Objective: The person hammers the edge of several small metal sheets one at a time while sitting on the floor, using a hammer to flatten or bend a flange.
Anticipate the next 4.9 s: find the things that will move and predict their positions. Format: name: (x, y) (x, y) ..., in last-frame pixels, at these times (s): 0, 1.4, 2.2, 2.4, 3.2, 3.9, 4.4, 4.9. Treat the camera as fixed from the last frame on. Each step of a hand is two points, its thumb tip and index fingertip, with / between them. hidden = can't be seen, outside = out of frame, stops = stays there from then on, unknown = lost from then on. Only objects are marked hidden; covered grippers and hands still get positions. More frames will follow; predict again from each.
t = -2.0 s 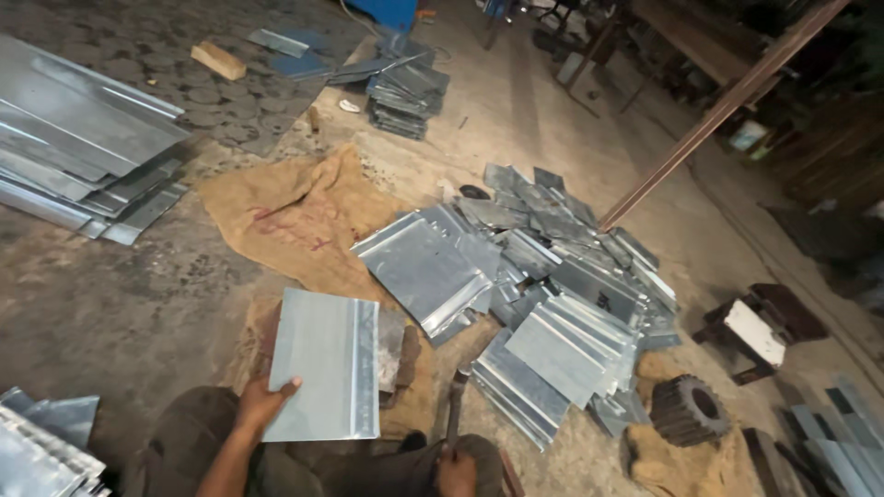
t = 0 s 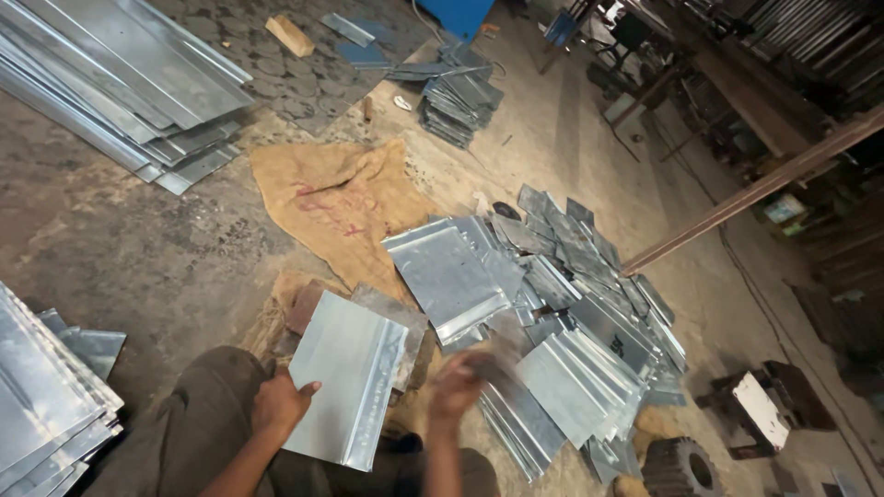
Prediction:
ball-peen hammer: (490, 367) (618, 388) (521, 345) (424, 363) (415, 374) (422, 370) (613, 387) (474, 368)
left hand: (319, 386)/(288, 382) (323, 385)/(292, 378) (323, 386)/(293, 380) (324, 388)/(294, 382) (324, 374)/(294, 370) (325, 368)/(292, 368) stops
right hand: (478, 391)/(494, 380) (558, 360)/(556, 355) (494, 353)/(489, 344) (432, 360)/(434, 362) (417, 385)/(434, 366) (427, 389)/(448, 370) (552, 398)/(590, 397) (457, 398)/(484, 377)

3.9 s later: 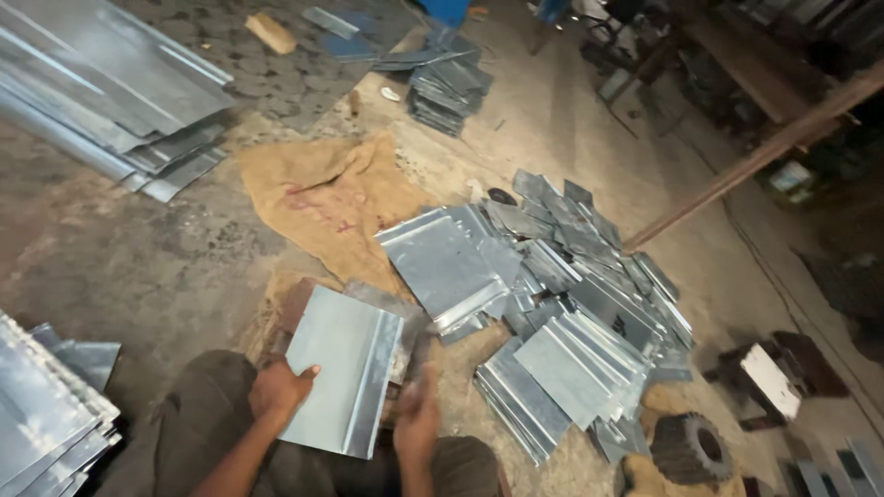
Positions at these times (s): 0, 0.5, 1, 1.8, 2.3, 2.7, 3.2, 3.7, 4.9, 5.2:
small galvanized metal sheet with flange: (340, 371) (339, 366) (338, 364) (338, 359) (340, 358) (347, 355) (341, 348) (343, 349) (347, 340) (351, 329)
ball-peen hammer: (416, 366) (608, 377) (469, 362) (483, 367) (451, 369) (548, 373) (413, 385) (602, 418) (468, 380) (615, 455)
left hand: (318, 367)/(286, 368) (317, 362)/(284, 360) (317, 362)/(286, 364) (317, 359)/(287, 362) (317, 356)/(287, 359) (322, 353)/(293, 354) (320, 347)/(290, 352) (321, 348)/(291, 350) (327, 335)/(298, 343) (332, 326)/(303, 333)
right hand: (422, 385)/(442, 365) (545, 391)/(584, 388) (452, 393)/(478, 371) (470, 394)/(494, 371) (429, 391)/(457, 371) (517, 399)/(560, 380) (409, 409)/(432, 378) (557, 424)/(550, 394) (457, 398)/(445, 414) (588, 462)/(566, 420)

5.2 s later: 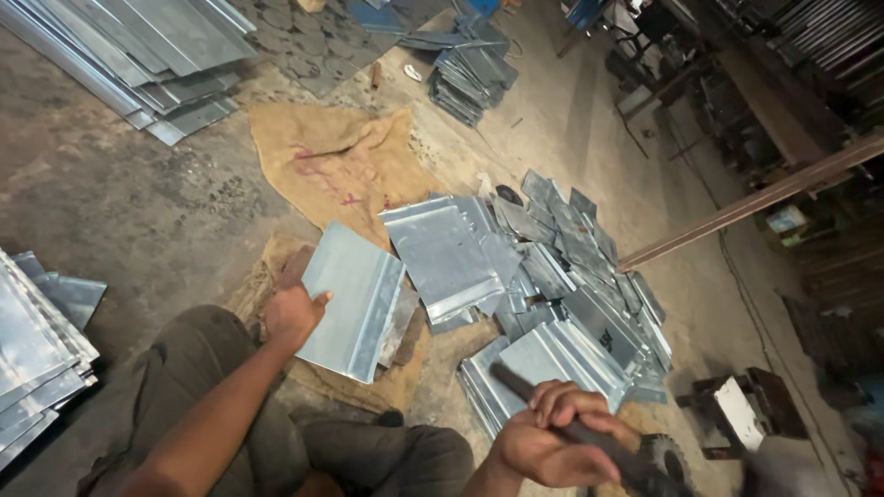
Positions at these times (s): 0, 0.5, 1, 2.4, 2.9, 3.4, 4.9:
small galvanized metal sheet with flange: (349, 301) (346, 297) (354, 291) (345, 275) (343, 273) (335, 269) (343, 285)
ball-peen hammer: (622, 458) (473, 365) (445, 366) (529, 456) (521, 384) (391, 377) (447, 359)
left hand: (331, 295)/(300, 298) (328, 288)/(297, 288) (333, 284)/(303, 285) (324, 269)/(295, 273) (321, 269)/(293, 276) (316, 265)/(285, 272) (321, 279)/(291, 282)
right hand: (594, 462)/(574, 419) (463, 384)/(441, 396) (422, 377)/(431, 371) (501, 447)/(485, 412) (500, 405)/(474, 399) (396, 387)/(384, 404) (432, 386)/(430, 372)

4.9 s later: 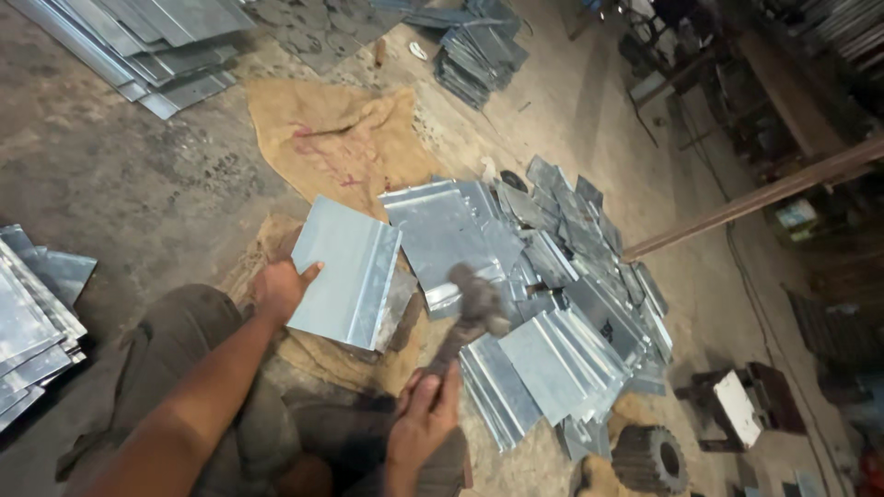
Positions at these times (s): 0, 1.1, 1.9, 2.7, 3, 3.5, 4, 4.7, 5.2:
small galvanized metal sheet with flange: (344, 272) (345, 280) (340, 289) (340, 292) (337, 289) (339, 289) (335, 295) stops
ball-peen hammer: (447, 349) (402, 353) (474, 358) (492, 364) (393, 350) (408, 350) (439, 345) (393, 338) (429, 346)
left hand: (322, 265)/(291, 268) (322, 273)/(291, 278) (320, 282)/(289, 281) (321, 293)/(284, 288) (320, 290)/(283, 285) (322, 292)/(284, 288) stops
right hand: (431, 376)/(429, 361) (399, 368)/(400, 360) (450, 385)/(445, 379) (461, 381)/(467, 366) (397, 365)/(399, 361) (399, 371)/(405, 362) (405, 367)/(427, 355) (391, 356)/(401, 348) (403, 370)/(416, 357)

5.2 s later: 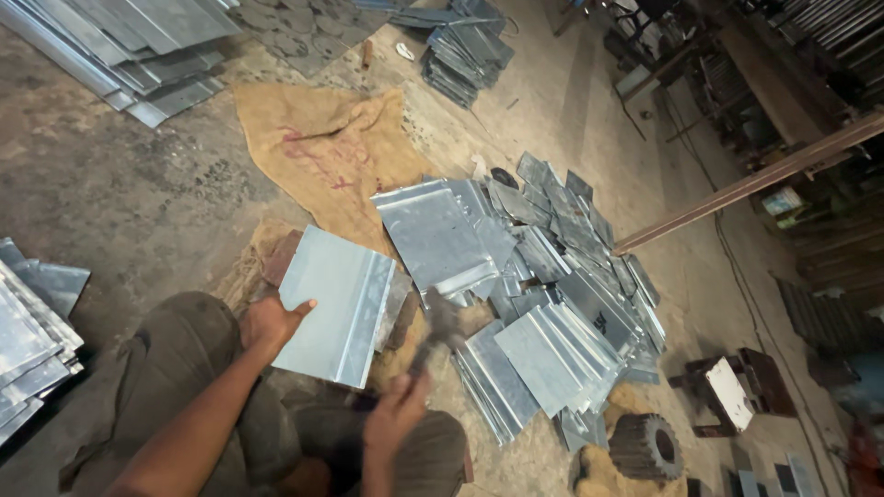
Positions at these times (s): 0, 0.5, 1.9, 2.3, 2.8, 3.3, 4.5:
small galvanized metal sheet with flange: (334, 306) (330, 310) (327, 330) (328, 332) (330, 330) (324, 338) (326, 347)
ball-peen hammer: (425, 352) (383, 364) (428, 351) (419, 345) (482, 330) (424, 335) (415, 334)
left hand: (316, 307)/(283, 304) (314, 312)/(281, 311) (310, 327)/(283, 321) (310, 329)/(278, 325) (310, 328)/(275, 323) (306, 331)/(274, 324) (308, 342)/(274, 343)
right hand: (401, 377)/(413, 364) (389, 377)/(403, 359) (410, 382)/(435, 362) (406, 372)/(431, 350) (449, 357)/(481, 338) (409, 366)/(429, 346) (409, 353)/(430, 333)

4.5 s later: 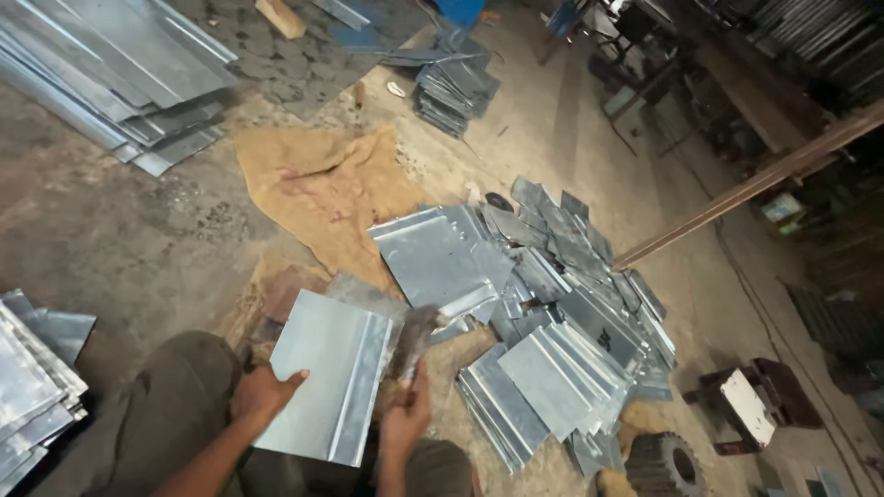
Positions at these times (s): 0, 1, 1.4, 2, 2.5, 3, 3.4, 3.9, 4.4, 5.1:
small galvanized metal sheet with flange: (326, 377) (329, 379) (333, 366) (333, 356) (332, 345) (337, 335) (336, 327) (337, 317) (338, 313) (333, 300)
ball-peen hammer: (412, 359) (400, 349) (449, 338) (438, 352) (441, 368) (426, 361) (408, 380) (389, 388) (388, 384) (391, 391)
left hand: (307, 373)/(274, 375) (308, 376)/(275, 376) (311, 365)/(278, 374) (311, 352)/(278, 354) (311, 342)/(277, 349) (316, 334)/(284, 339) (317, 325)/(282, 335) (320, 315)/(289, 325) (319, 310)/(288, 313) (319, 299)/(287, 302)
right hand: (406, 379)/(427, 358) (405, 361)/(424, 340) (426, 373)/(450, 350) (417, 387)/(440, 366) (419, 392)/(436, 374) (411, 401)/(430, 377) (401, 409)/(418, 384) (388, 413)/(404, 386) (387, 411)/(409, 394) (390, 419)/(398, 403)

